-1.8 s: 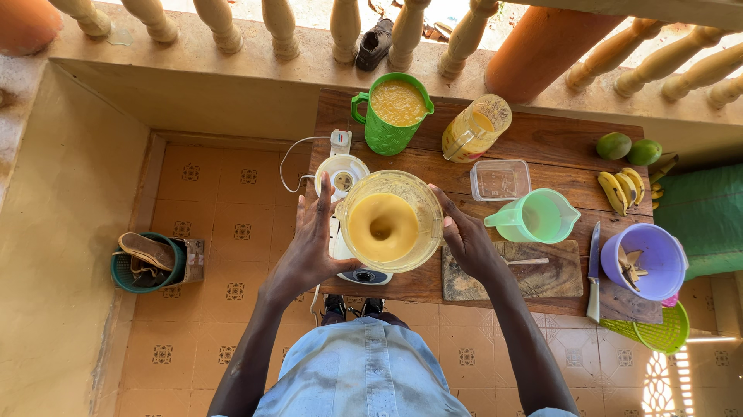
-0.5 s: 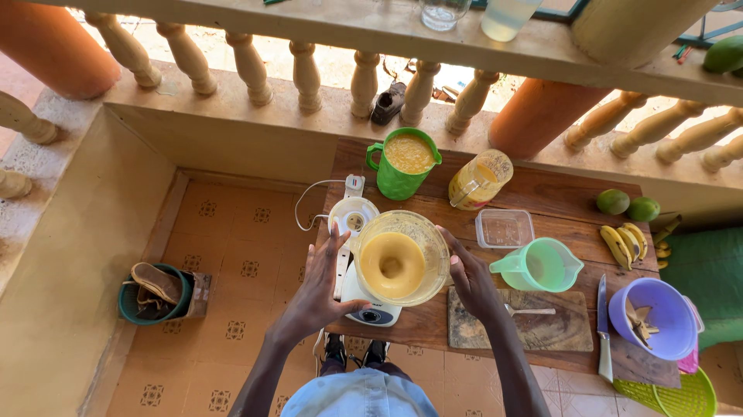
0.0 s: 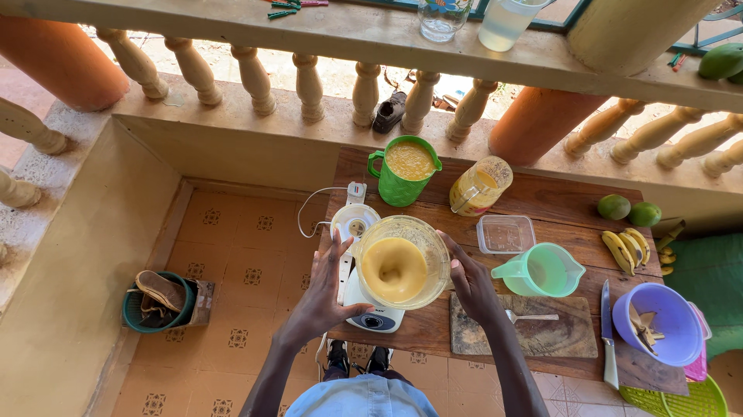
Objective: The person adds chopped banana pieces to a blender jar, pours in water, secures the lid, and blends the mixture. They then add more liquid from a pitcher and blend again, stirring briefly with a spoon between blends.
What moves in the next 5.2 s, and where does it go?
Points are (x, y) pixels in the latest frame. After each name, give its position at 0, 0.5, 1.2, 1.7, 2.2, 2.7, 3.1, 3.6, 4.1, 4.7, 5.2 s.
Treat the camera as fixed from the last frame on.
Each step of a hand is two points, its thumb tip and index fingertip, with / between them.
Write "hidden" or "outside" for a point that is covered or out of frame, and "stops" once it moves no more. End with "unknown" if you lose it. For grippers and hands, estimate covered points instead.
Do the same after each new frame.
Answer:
left hand: (375, 313)/(331, 230) (378, 315)/(336, 229) (377, 312)/(340, 228) (380, 313)/(342, 228) (363, 288)/(324, 216) (371, 305)/(341, 223) (354, 277)/(316, 211) (369, 305)/(367, 296) (374, 316)/(369, 308) stops
right hand: (452, 259)/(443, 232) (452, 259)/(444, 232) (453, 257)/(443, 230) (451, 259)/(443, 231) (454, 262)/(444, 234) (451, 261)/(442, 233) (453, 263)/(445, 235) (453, 248)/(445, 220) (450, 247)/(439, 218) stops

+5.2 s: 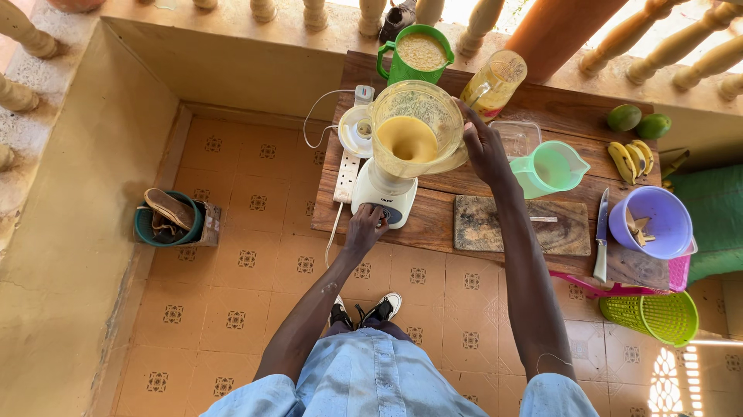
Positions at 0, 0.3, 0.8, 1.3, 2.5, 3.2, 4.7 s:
metal spoon: (537, 219) (537, 219) (537, 219) (537, 219) (537, 219) (550, 226) (608, 70)
blender control dial: (381, 215) (381, 215) (378, 214) (378, 230) stops
left hand: (384, 220)/(379, 215) (386, 221)/(378, 214) (383, 215)/(374, 215) (390, 191)/(377, 184) (508, 233)/(513, 223) (514, 232)/(520, 210) (456, 187)/(462, 153)
right hand: (469, 124)/(457, 100) (468, 123)/(458, 99) (469, 122)/(457, 99) (472, 115)/(455, 117) (575, 232)/(577, 232) (558, 222)/(577, 229) (660, 137)/(660, 137)

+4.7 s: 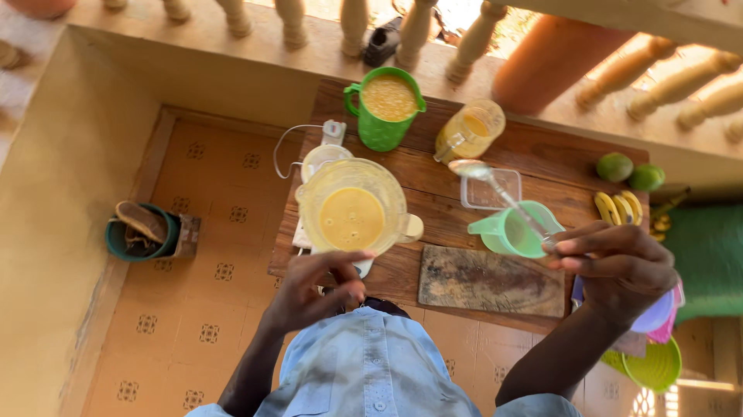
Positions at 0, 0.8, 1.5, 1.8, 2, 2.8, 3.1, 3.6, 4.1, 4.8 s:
metal spoon: (502, 193) (347, 210) (360, 206) (348, 215) (359, 210) (355, 197) (364, 207) (426, 203) (495, 279) (476, 290)
left hand: (358, 285)/(367, 250) (278, 214)/(272, 192) (281, 212)/(276, 190) (281, 212)/(275, 189) (282, 211)/(275, 189) (284, 210)/(277, 187) (286, 212)/(280, 188) (370, 277)/(375, 260) (442, 320)/(447, 310) (449, 266)/(451, 254)
right hand: (571, 255)/(571, 254) (355, 190)/(364, 190) (375, 199)/(381, 196) (366, 211)/(367, 210) (370, 205)/(368, 208) (385, 206)/(380, 213) (388, 221)/(386, 229) (489, 223)/(492, 223) (524, 290)/(532, 288) (498, 308)/(507, 308)

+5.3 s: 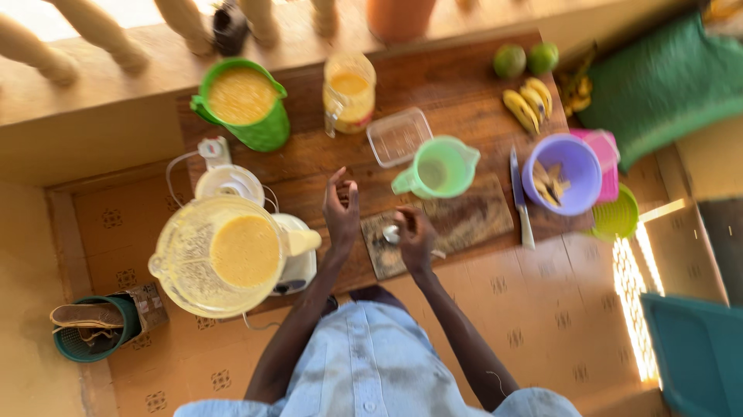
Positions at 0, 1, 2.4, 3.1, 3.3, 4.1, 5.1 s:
clear pitcher with red flower print: (348, 93) (339, 139) (261, 121) (261, 123) (259, 122) (253, 113) (247, 119)
left hand: (355, 184)/(344, 170) (382, 246)/(382, 214) (159, 139)/(188, 110) (161, 158)/(182, 119) (161, 163)/(183, 121) (151, 169)/(166, 116) (146, 159)/(164, 118)
right hand: (400, 216)/(400, 210) (333, 156)/(349, 164) (283, 171)/(275, 161) (282, 181)/(280, 174) (280, 183)/(279, 176) (274, 169)/(278, 172) (274, 172)/(269, 164)

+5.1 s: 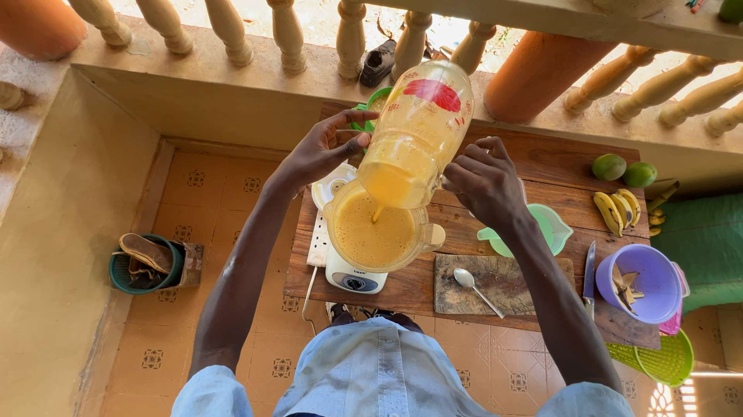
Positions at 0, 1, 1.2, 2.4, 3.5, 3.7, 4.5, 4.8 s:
clear pitcher with red flower print: (416, 134) (426, 148) (430, 143) (418, 146) (435, 149) (443, 152) (436, 174) (437, 165)
left hand: (366, 140)/(376, 115) (373, 139)/(389, 131) (370, 136)/(384, 132) (341, 120)/(353, 115) (366, 129)/(389, 128) (359, 129)/(382, 126) (338, 148)/(359, 146) (326, 161)/(347, 158)
right hand: (443, 182)/(446, 174) (450, 189)/(457, 185) (449, 190)/(458, 195) (450, 185)/(458, 205) (461, 189)/(463, 181) (464, 187)/(465, 181) (436, 191)/(442, 195) (432, 178)/(439, 188)

